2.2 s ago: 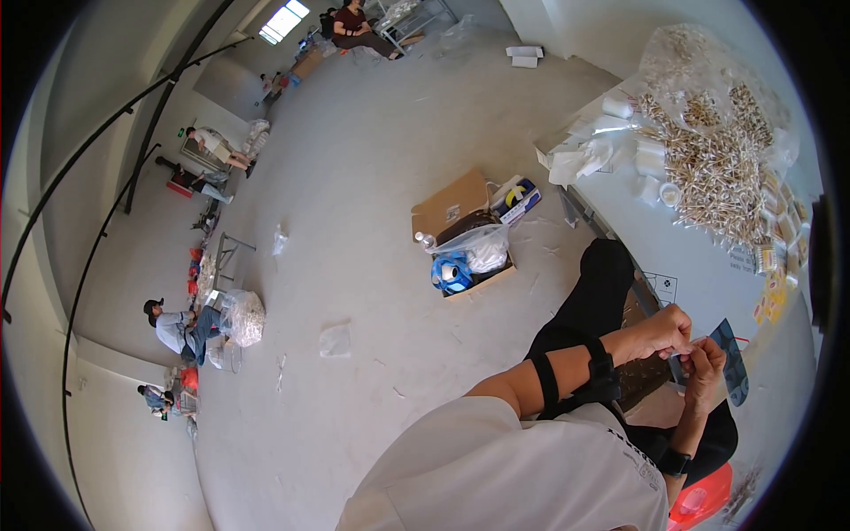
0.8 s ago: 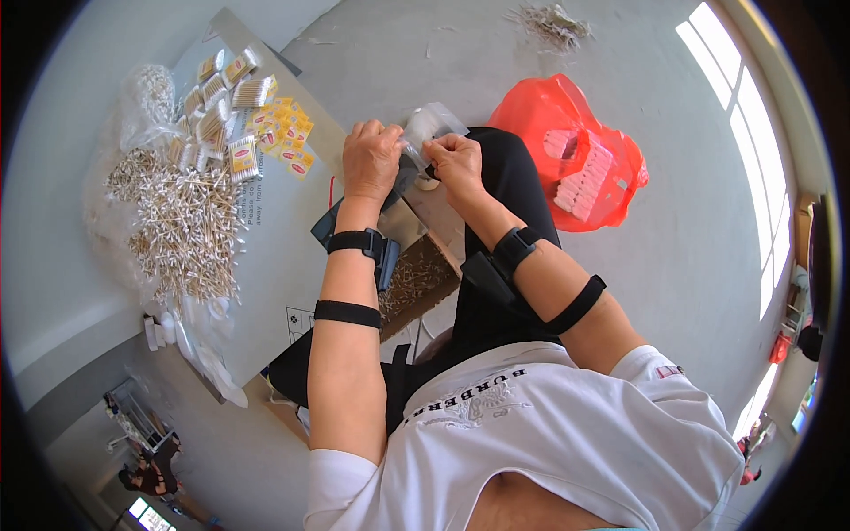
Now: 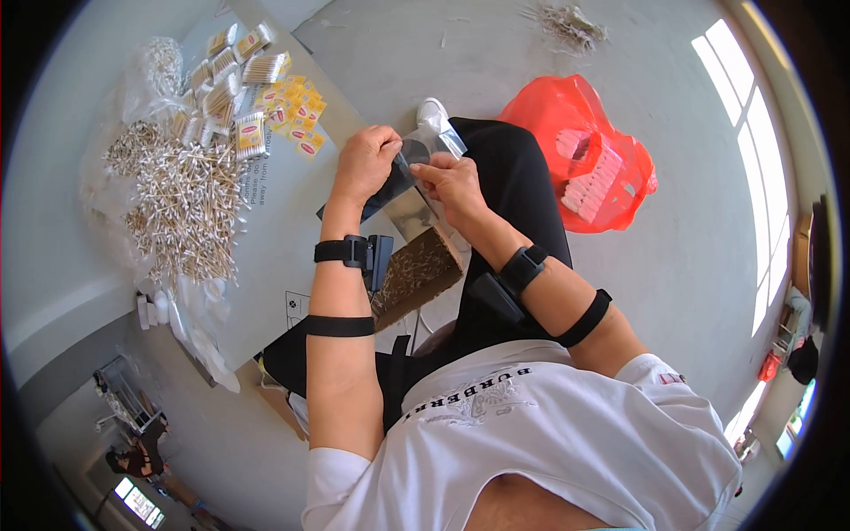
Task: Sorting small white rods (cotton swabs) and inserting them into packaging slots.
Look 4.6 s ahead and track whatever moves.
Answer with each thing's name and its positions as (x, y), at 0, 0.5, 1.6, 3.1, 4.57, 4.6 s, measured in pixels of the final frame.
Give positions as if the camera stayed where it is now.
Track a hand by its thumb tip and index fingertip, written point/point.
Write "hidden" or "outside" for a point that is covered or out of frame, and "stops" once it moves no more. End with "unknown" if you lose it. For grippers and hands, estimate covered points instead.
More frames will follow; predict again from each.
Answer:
clear plastic packaging bag: (433, 149) (414, 157) (401, 163) stops
dark blue patterned loading plate: (377, 196) (383, 181) (398, 176) stops
left hand: (398, 143)/(397, 145) (388, 153)/(388, 148) (270, 260)/(266, 266) (270, 241)/(266, 239) (262, 247)/(253, 232) (255, 245)/(249, 234)
right hand: (408, 166)/(420, 178) (400, 185)/(416, 192) (268, 225)/(268, 213) (302, 232)/(298, 227) (319, 224)/(315, 221) (318, 225)/(315, 222)

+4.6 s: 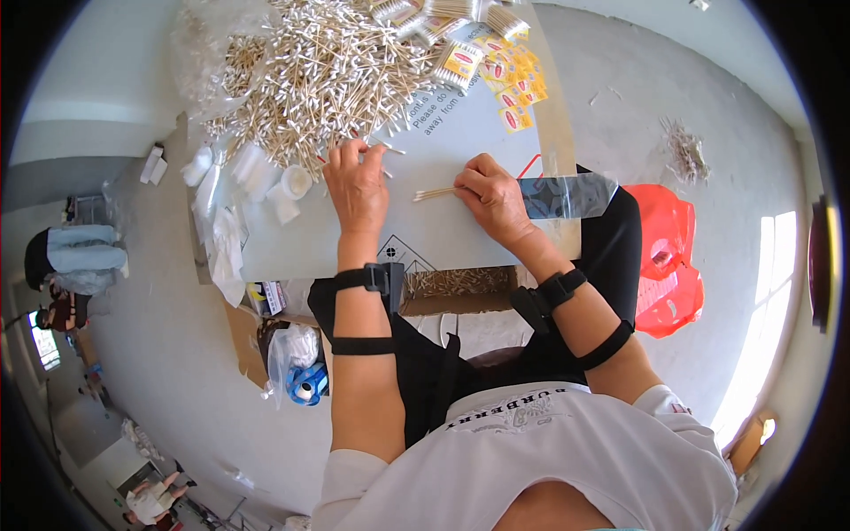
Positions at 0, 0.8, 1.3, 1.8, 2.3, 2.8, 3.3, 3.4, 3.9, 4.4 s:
small bunch of cotton swabs: (438, 192) (439, 196) (437, 196) (449, 193) (457, 195) (461, 194) (461, 208) stops
left hand: (375, 165)/(381, 150) (418, 177)/(419, 171) (400, 152)/(399, 143) (424, 196)/(427, 174) (459, 228)/(437, 182) (466, 230)/(445, 184) (437, 207)/(405, 177) (381, 184)/(347, 171) (360, 197)/(352, 201) (403, 182)/(393, 178)
right hand: (463, 190)/(464, 186) (462, 193)/(465, 190) (461, 197)/(465, 192) (468, 198)/(467, 174) (476, 202)/(478, 196) (477, 191)/(475, 187) (485, 210)/(484, 198) stops

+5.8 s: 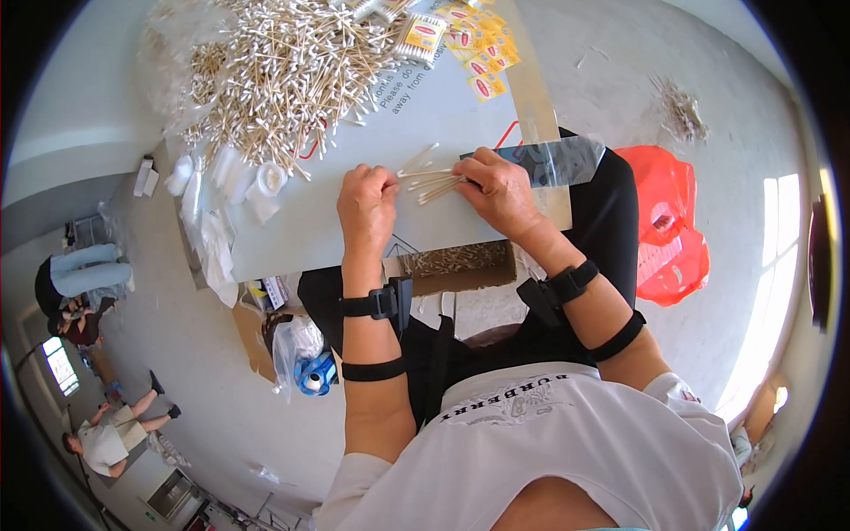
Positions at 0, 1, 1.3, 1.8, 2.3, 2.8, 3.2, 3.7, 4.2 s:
left hand: (393, 188)/(391, 187) (335, 183)/(328, 193) (373, 170)/(362, 167) (370, 146)/(369, 143) (396, 198)/(388, 196) (384, 227)/(379, 230) (335, 176)/(327, 183) (361, 189)/(357, 190) (374, 151)/(367, 153)
right hand: (463, 186)/(461, 174) (465, 185)/(461, 174) (463, 186)/(460, 175) (461, 186)/(460, 175) (460, 187)/(458, 171) (434, 224)/(435, 219) (457, 201)/(463, 201) (455, 201)/(458, 197) (460, 201)/(462, 187)

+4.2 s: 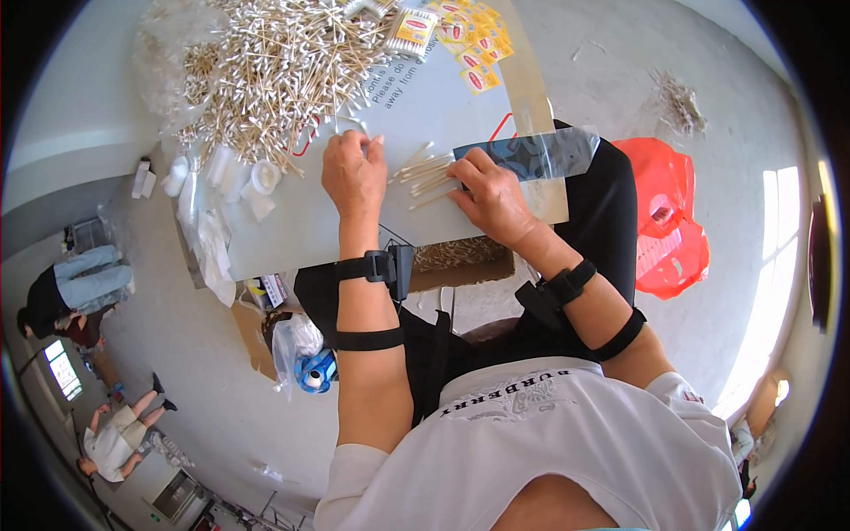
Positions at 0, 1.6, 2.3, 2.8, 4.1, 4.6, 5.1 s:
small bunch of cotton swabs: (426, 174) (455, 167) (459, 170) (459, 171) (456, 169) (445, 176) (445, 176)
left hand: (370, 145)/(363, 147) (454, 177)/(427, 138) (475, 202)/(436, 152) unknown
right hand: (457, 194)/(458, 179) (490, 156)/(486, 142) (480, 178)/(481, 173) (477, 176)/(478, 170) (468, 184)/(468, 151) (390, 130)/(393, 119) (397, 119)/(398, 119)

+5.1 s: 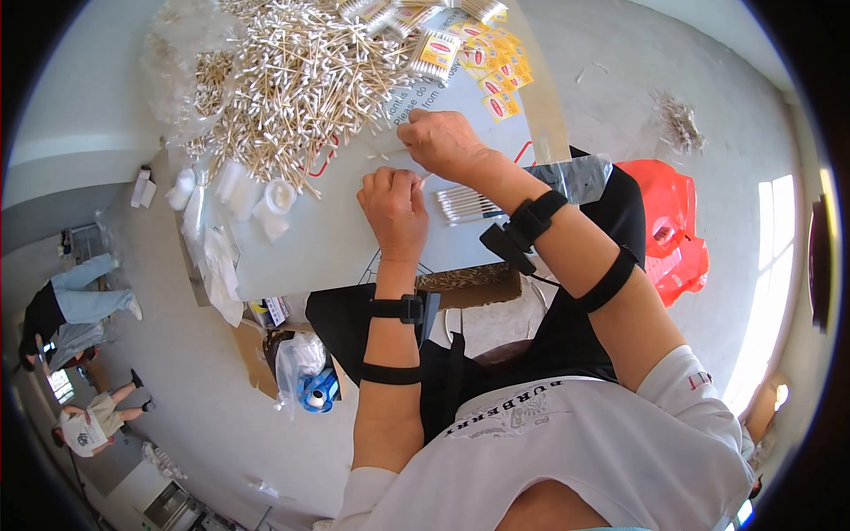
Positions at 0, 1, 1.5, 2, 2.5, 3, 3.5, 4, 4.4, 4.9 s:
small bunch of cotton swabs: (465, 203) (465, 203) (466, 200) (470, 196) (470, 196) (480, 193) (480, 192) (477, 190) (478, 190) (521, 181)
left hand: (414, 185)/(412, 178) (410, 193)/(407, 174) (424, 160)/(425, 141) (440, 165)/(441, 144) (455, 197)/(429, 161) (482, 222)/(458, 171) (482, 214)/(459, 167) (480, 214)/(459, 167) (478, 212)/(457, 166) (523, 200)/(495, 155)
right hand: (414, 143)/(414, 144) (479, 157)/(476, 147) (482, 154)/(469, 133) (483, 161)/(472, 140) (494, 167)/(482, 145) (508, 193)/(506, 181) (494, 208)/(489, 163) (488, 206)/(482, 171) (545, 186)/(549, 177) (545, 180)/(548, 178)

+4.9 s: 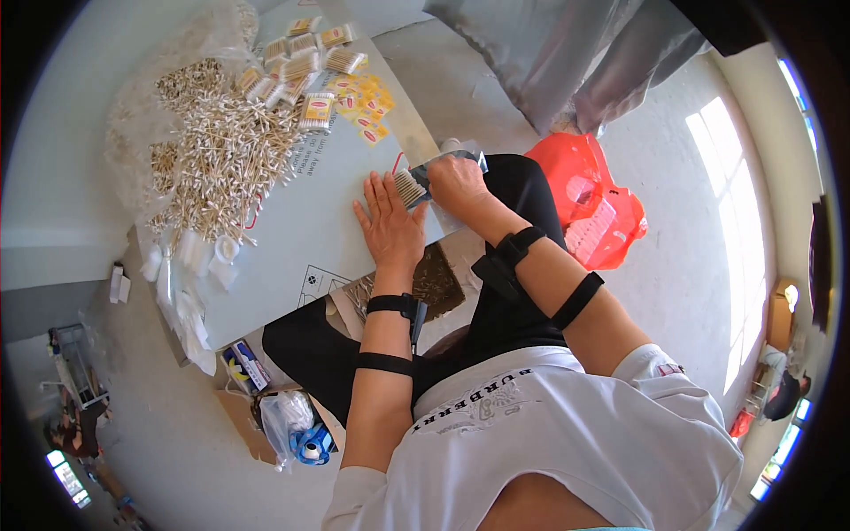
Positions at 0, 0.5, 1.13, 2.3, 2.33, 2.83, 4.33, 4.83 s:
small bunch of cotton swabs: (409, 187) (428, 184) (428, 184) (436, 184) (435, 185) (438, 185) (442, 184) (445, 186)
single cotton swab: hidden hidden hidden hidden hidden (304, 190) (362, 263) (362, 263)
right hand: (435, 182)/(439, 180) (439, 177)/(446, 177) (473, 149)/(473, 156) (456, 163)/(453, 169) (455, 163)/(452, 169) (460, 164)/(455, 169) (467, 163)/(461, 169) (468, 165)/(462, 170)

